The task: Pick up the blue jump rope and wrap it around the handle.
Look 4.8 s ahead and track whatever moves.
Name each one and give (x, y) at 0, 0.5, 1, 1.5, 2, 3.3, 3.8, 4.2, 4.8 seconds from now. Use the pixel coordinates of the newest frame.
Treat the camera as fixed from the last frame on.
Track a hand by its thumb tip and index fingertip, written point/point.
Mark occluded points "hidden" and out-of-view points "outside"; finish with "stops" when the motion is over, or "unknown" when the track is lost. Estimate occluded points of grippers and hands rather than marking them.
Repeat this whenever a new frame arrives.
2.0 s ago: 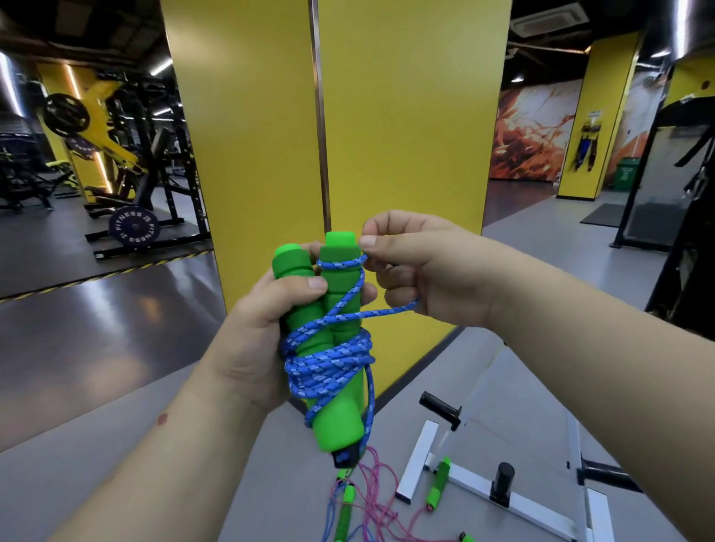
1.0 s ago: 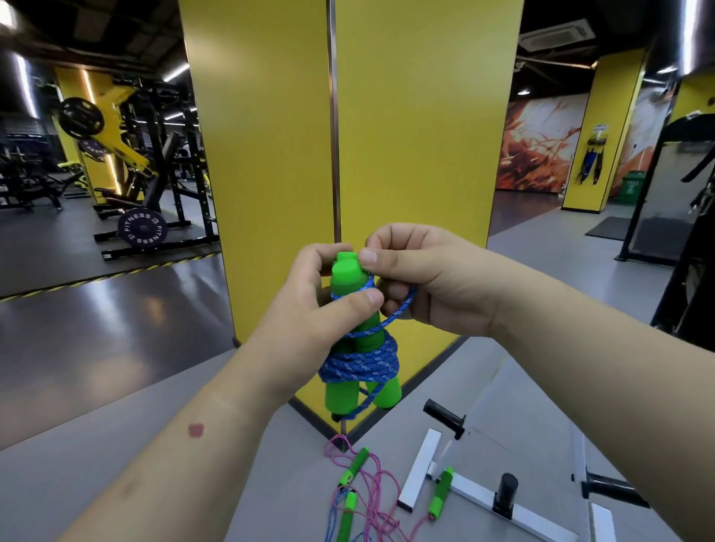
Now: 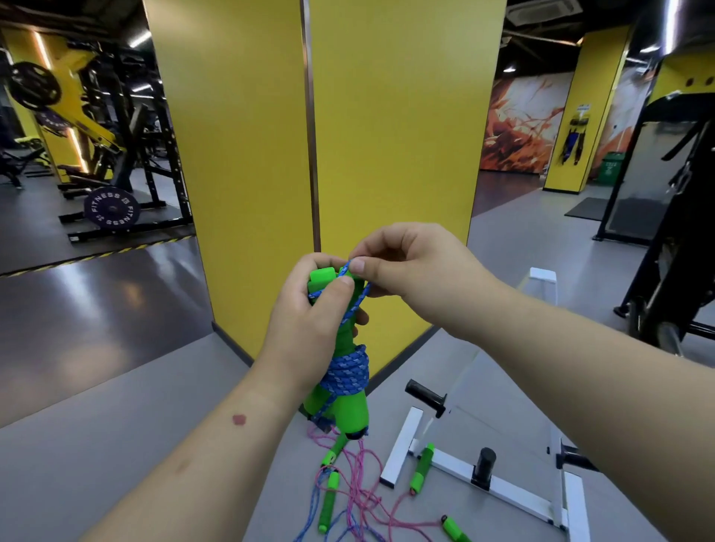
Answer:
blue jump rope with green handles: (345, 360) (370, 356) (357, 344) (326, 356) (298, 318) (277, 235) (320, 278) (308, 332) (297, 234)
left hand: (350, 281)/(351, 277) (375, 312)/(386, 281) (360, 297)/(346, 265) (349, 280)/(302, 227) (287, 255)/(247, 200) (226, 169)/(182, 131) (306, 321)/(296, 253) (244, 318)/(300, 302) (301, 272)/(299, 224)
right hand: (355, 265)/(353, 266) (379, 263)/(377, 271) (383, 232)/(369, 225) (330, 283)/(354, 284) (401, 258)/(399, 273) (306, 301)/(293, 262) (347, 309)/(315, 267) (390, 330)/(372, 318) (305, 293)/(314, 326)

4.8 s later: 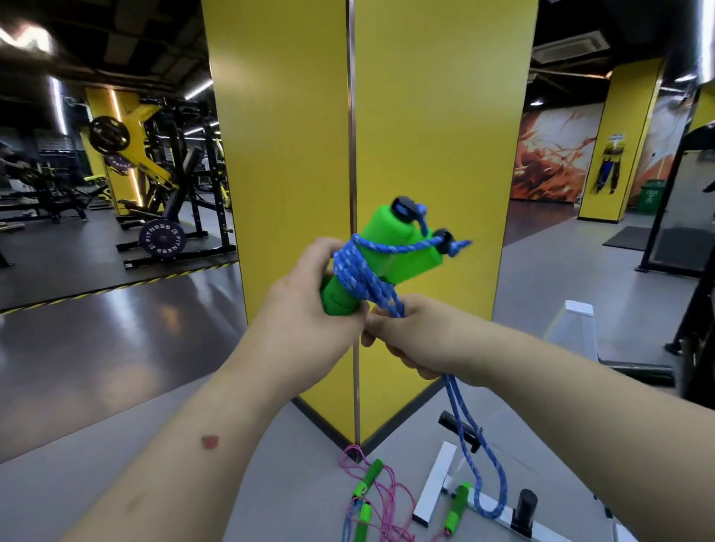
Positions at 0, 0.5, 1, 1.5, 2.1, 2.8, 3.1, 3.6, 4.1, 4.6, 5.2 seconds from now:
blue jump rope with green handles: (360, 270) (370, 275) (356, 267) (353, 266) (333, 268) (373, 289) (368, 275) (363, 277) (374, 295) (363, 303) (358, 296)
left hand: (364, 302)/(365, 264) (374, 306)/(350, 293) (366, 282)/(378, 299) (388, 267)/(345, 276) (373, 248)/(363, 283) (414, 298)/(387, 284) (406, 283)/(391, 272) (396, 296)/(390, 297) (424, 326)/(403, 305) (401, 337)/(396, 317) (397, 318)/(385, 316)
right hand: (363, 319)/(371, 348) (409, 319)/(433, 345) (420, 325)/(449, 348) (399, 317)/(417, 334) (414, 341)/(450, 357) (405, 352)/(416, 340) (409, 324)/(413, 312) (408, 310)/(401, 312) (412, 315)/(406, 311) (431, 309)/(435, 311) (415, 301)/(414, 313)

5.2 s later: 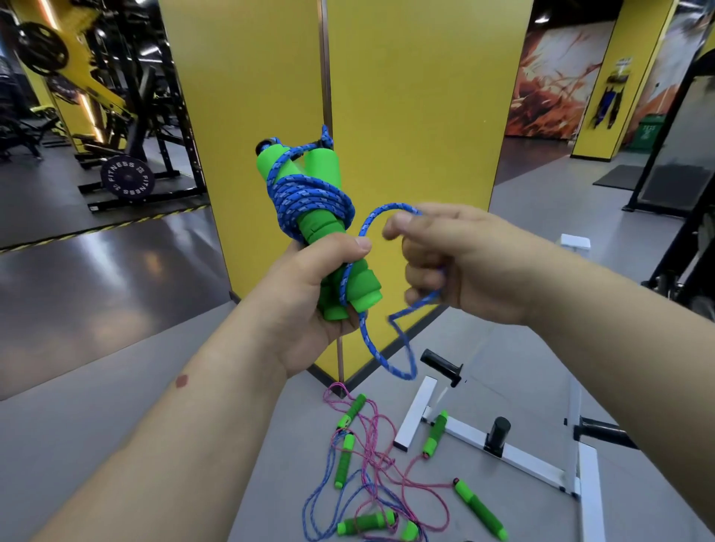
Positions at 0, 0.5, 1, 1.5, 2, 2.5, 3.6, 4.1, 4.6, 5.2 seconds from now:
blue jump rope with green handles: (317, 220) (247, 215) (273, 211) (309, 227) (290, 247) (255, 213) (348, 240) (400, 261) (439, 262) (458, 272)
left hand: (368, 247)/(354, 246) (307, 195)/(307, 217) (339, 217)/(292, 218) (362, 236)/(359, 245) (318, 216)/(313, 240) (321, 211)/(280, 224) (373, 255)/(357, 248) (432, 272)/(400, 265) (462, 267)/(436, 270) (477, 278)/(458, 284)
right hand: (392, 225)/(390, 241) (356, 266)/(394, 293) (345, 263)/(355, 279) (362, 234)/(377, 247) (350, 261)/(388, 288) (336, 267)/(341, 283) (380, 229)/(396, 255) (436, 259)/(433, 261) (461, 251)/(469, 255) (475, 252)/(483, 262)

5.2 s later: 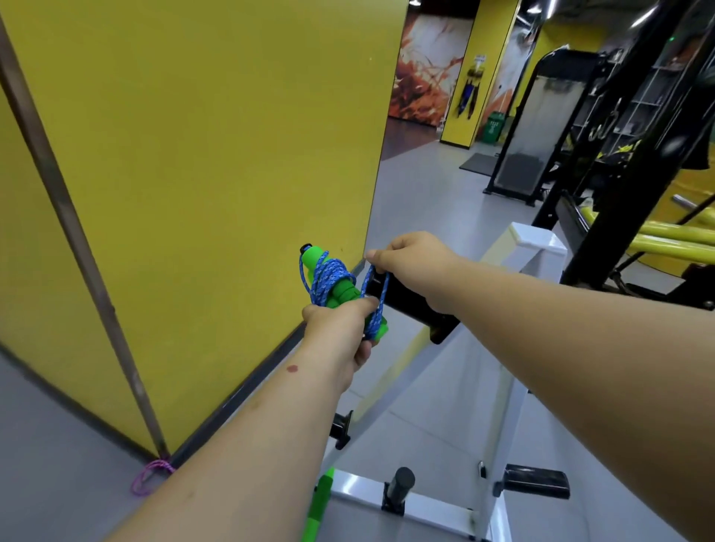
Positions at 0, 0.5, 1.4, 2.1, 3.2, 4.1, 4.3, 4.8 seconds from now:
blue jump rope with green handles: (338, 288) (337, 292) (348, 289) (360, 300) (397, 336) (383, 345) (379, 344) (380, 357)
left hand: (371, 298)/(340, 307) (370, 303)/(358, 310) (377, 304)/(354, 303) (384, 313)/(367, 311) (411, 343)/(406, 342) (402, 359)/(407, 366) (406, 365)/(409, 369) (414, 364)/(413, 372)
right hand: (367, 252)/(381, 270) (370, 247)/(388, 264) (380, 252)/(395, 264) (399, 267)/(408, 264) (420, 273)/(396, 255) (411, 268)/(389, 257) (409, 269)/(387, 258) (405, 268)/(387, 258)

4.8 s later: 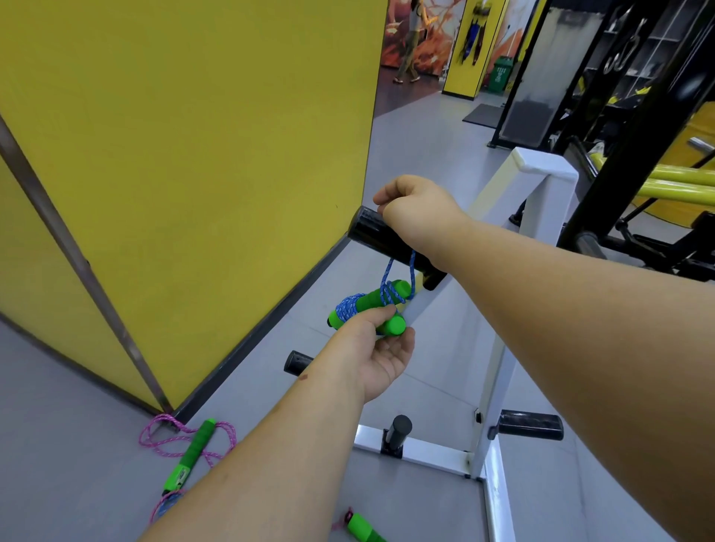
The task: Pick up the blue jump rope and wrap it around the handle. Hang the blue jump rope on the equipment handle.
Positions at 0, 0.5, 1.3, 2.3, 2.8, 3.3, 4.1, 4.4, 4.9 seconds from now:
blue jump rope with green handles: (369, 304) (375, 297) (354, 275) (303, 251) (219, 261) (29, 360) hidden hidden hidden
left hand: (404, 310)/(404, 319) (399, 302)/(396, 316) (377, 304)/(336, 285) (352, 254)/(363, 268) (283, 260)/(274, 255) outside unknown
right hand: (393, 208)/(374, 198) (395, 210)/(373, 198) (402, 214)/(372, 204) (327, 207)/(301, 148) (264, 235)/(214, 151) (70, 311)/outside unknown

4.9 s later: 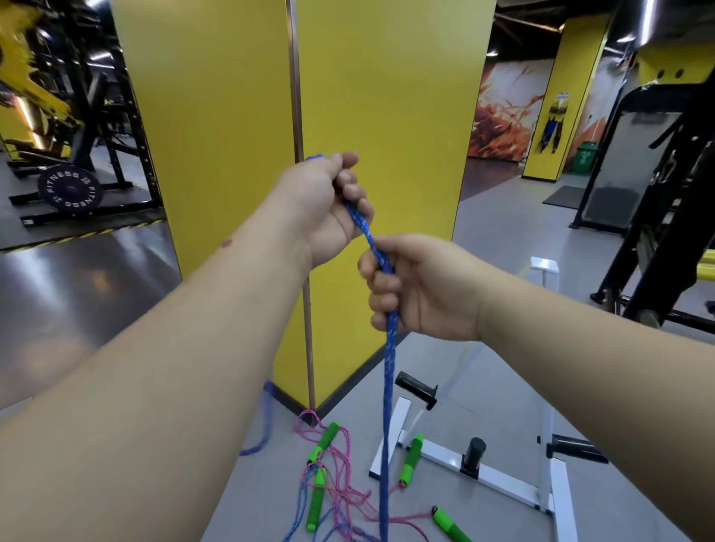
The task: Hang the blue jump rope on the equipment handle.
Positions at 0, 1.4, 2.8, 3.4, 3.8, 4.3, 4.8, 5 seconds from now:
blue jump rope with green handles: (389, 313) (373, 371) (321, 312) (338, 251) (282, 194) (375, 257) (328, 254) (375, 262)
left hand: (338, 168)/(357, 166) (367, 236)/(365, 267) (363, 317)/(377, 294) (342, 303)/(334, 282) (317, 220)/(312, 230) (327, 299)/(337, 294) (295, 290)/(306, 286) (330, 303)/(320, 293)
right hand: (373, 239)/(362, 275) (370, 166)/(348, 210) (331, 171)/(319, 221) (340, 151)/(348, 204) (385, 219)/(367, 247) (351, 206)/(367, 205) (338, 236)/(351, 241) (340, 205)/(359, 213)

